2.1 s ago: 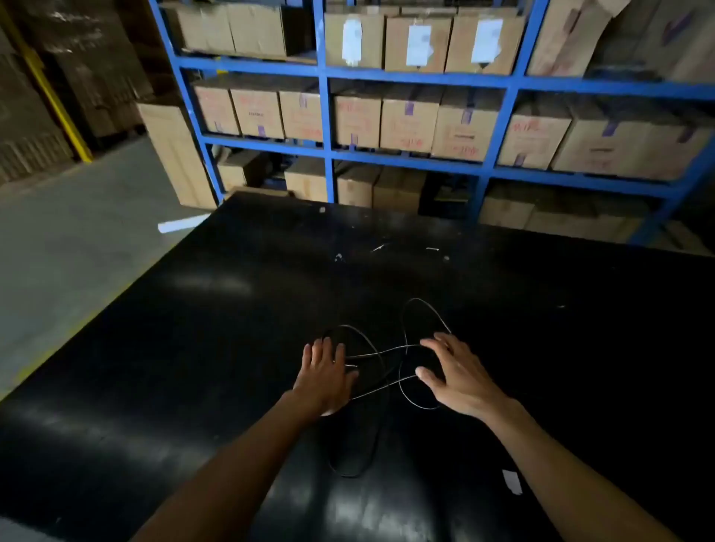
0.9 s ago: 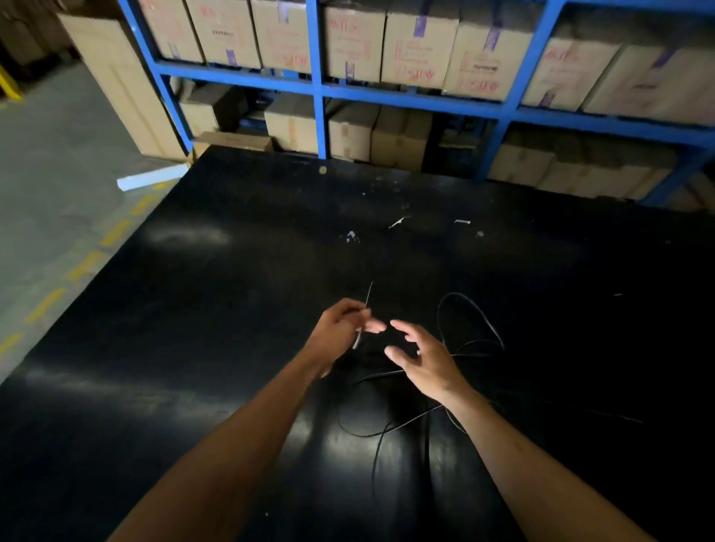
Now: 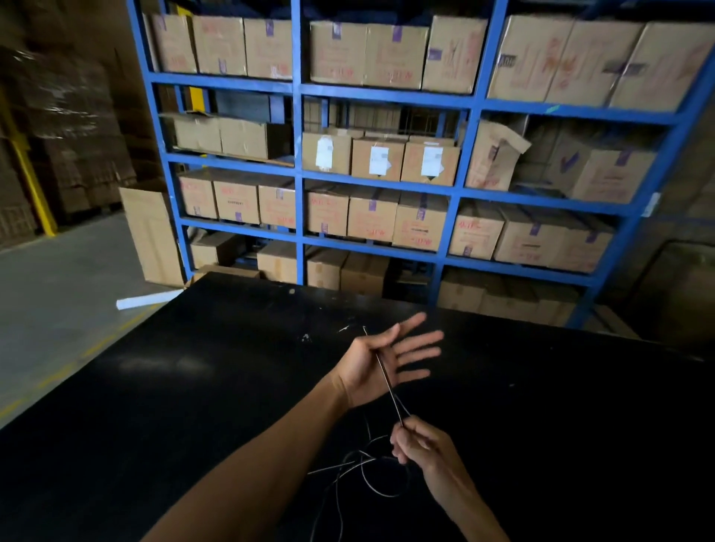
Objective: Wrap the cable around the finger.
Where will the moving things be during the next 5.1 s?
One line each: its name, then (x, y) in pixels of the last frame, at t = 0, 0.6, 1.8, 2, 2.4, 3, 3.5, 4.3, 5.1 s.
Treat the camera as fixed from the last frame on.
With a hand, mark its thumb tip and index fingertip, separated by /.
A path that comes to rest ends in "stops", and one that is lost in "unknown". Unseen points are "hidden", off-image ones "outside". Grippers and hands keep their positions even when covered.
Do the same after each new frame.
thin black cable: (385, 436) (402, 423) (368, 346) (369, 314) (334, 345) (353, 310) (329, 341) (337, 365) (354, 294)
left hand: (401, 330)/(422, 322) (363, 274)/(412, 285) (334, 246)/(372, 246) (348, 254)/(392, 264) (347, 302)/(370, 317) (334, 250)/(380, 265) (330, 292)/(362, 307) (351, 321)/(375, 345) (334, 253)/(373, 254)
right hand: (395, 433)/(394, 451) (419, 460)/(420, 503) (379, 404)/(361, 409) (384, 359)/(381, 386) (386, 296)/(402, 314) (367, 362)/(364, 390) (376, 326)/(370, 339) (378, 318)/(394, 322) (350, 372)/(335, 378)

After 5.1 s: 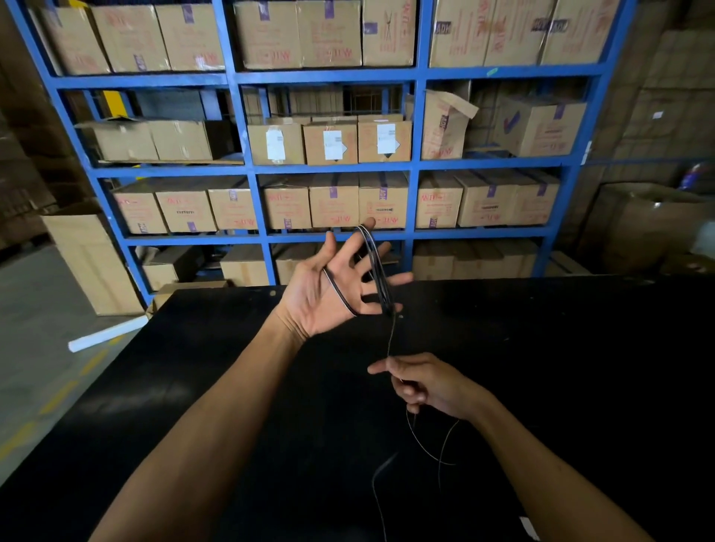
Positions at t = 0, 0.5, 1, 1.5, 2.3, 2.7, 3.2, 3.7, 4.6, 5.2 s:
thin black cable: (378, 277) (388, 379) (341, 291) (384, 379) (384, 321) (362, 339) (383, 299) (382, 344) (385, 300) (355, 305)
left hand: (347, 239)/(386, 233) (385, 325)/(425, 350) (314, 257)/(344, 260) (377, 322)/(412, 344) (362, 273)/(405, 284) (354, 297)/(373, 309) (355, 256)/(399, 258) (371, 300)/(396, 316) (361, 260)/(406, 261) (344, 264)/(383, 268)
right hand: (385, 359)/(369, 368) (410, 351)/(408, 346) (388, 337)/(372, 331) (397, 323)/(420, 330) (397, 348)/(412, 367) (405, 297)/(414, 310) (390, 356)/(385, 369) (406, 290)/(409, 294) (409, 343)/(406, 338) (408, 339)/(400, 340)

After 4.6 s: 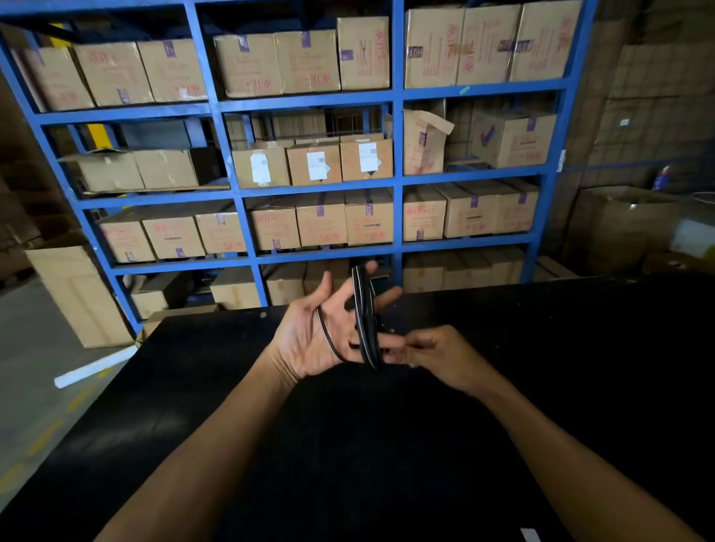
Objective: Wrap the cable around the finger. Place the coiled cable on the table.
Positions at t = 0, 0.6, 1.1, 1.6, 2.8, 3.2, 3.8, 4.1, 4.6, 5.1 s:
thin black cable: (365, 316) (338, 323) (329, 315) (347, 317) (350, 337) (374, 354) (479, 403) (555, 429) (511, 474) (478, 466)
black tie with white tag: (530, 535) (530, 535) (530, 535) (530, 535) (530, 535) (530, 535) (530, 535) (530, 535) (530, 535) (522, 503)
left hand: (340, 279)/(384, 277) (325, 284)/(364, 285) (308, 271)/(344, 271) (329, 281)/(369, 281) (315, 305)/(348, 338) (332, 319)/(359, 335) (469, 388)/(476, 378) (546, 412)/(547, 407) (493, 459)/(494, 453) (460, 453)/(459, 446)
right hand: (392, 357)/(388, 353) (392, 353)/(384, 356) (355, 411)/(344, 411) (389, 341)/(385, 335) (369, 340)/(371, 317) (393, 347)/(393, 329) (499, 382)/(487, 371) (574, 411)/(560, 400) (557, 524)/(557, 520) (536, 517)/(529, 512)

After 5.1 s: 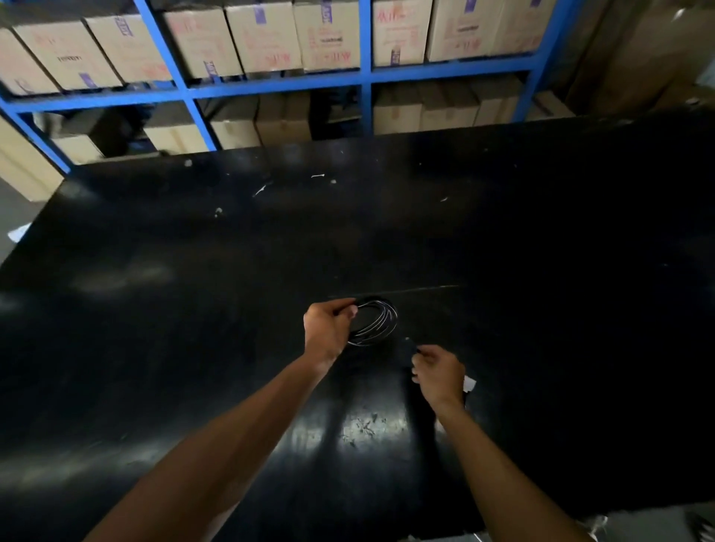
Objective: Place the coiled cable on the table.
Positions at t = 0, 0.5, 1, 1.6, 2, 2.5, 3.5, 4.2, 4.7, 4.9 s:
thin black cable: (370, 321) (431, 311) (424, 309) (412, 304) (427, 315) (417, 246) (423, 246) (412, 254) (418, 268) (409, 270)
black tie with white tag: (412, 348) (442, 298) (430, 286) (416, 271) (427, 280) (395, 217) (410, 281) hidden hidden hidden
left hand: (353, 310)/(355, 303) (424, 296)/(431, 292) (416, 295)/(431, 291) (407, 283)/(415, 287) (423, 290)/(426, 295) (405, 235)/(409, 238) (408, 234)/(416, 228) (399, 237)/(407, 238) (414, 239)/(418, 237) (409, 239)/(416, 239)
right hand: (419, 359)/(415, 355) (432, 307)/(432, 305) (428, 305)/(422, 299) (425, 284)/(419, 277) (436, 281)/(437, 278) (446, 232)/(443, 213) (430, 238)/(423, 203) (438, 233)/(428, 213) (447, 232)/(436, 217) (435, 235)/(435, 218)

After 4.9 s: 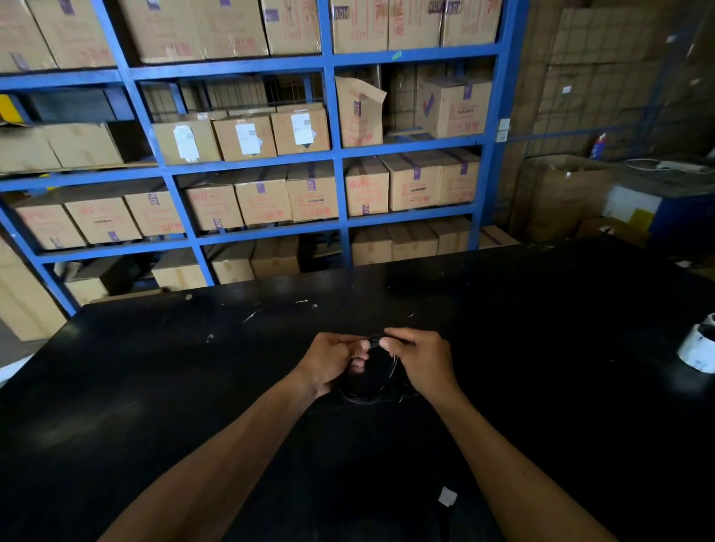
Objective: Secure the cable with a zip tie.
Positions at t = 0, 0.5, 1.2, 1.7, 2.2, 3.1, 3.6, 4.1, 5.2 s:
thin black cable: (369, 371) (375, 390) (376, 450) (381, 442) (413, 413) (421, 394) (417, 414) (411, 426) (401, 384)
black tie with white tag: (448, 498) (448, 498) (448, 498) (455, 453) (427, 407) (430, 376) (426, 375) (430, 389) hidden
left hand: (366, 345)/(372, 345) (375, 358)/(379, 357) (376, 429)/(377, 425) (380, 421)/(381, 417) (415, 393)/(413, 382) (422, 391)/(425, 378) (417, 392)/(419, 383) (408, 404)/(422, 399) (381, 388)/(386, 371)
right hand: (385, 340)/(385, 327) (389, 360)/(388, 351) (442, 476)/(461, 475) (446, 456)/(450, 456) (427, 411)/(424, 416) (433, 391)/(424, 384) (437, 385)/(433, 376) (433, 394)/(431, 394) (426, 388)/(421, 377)

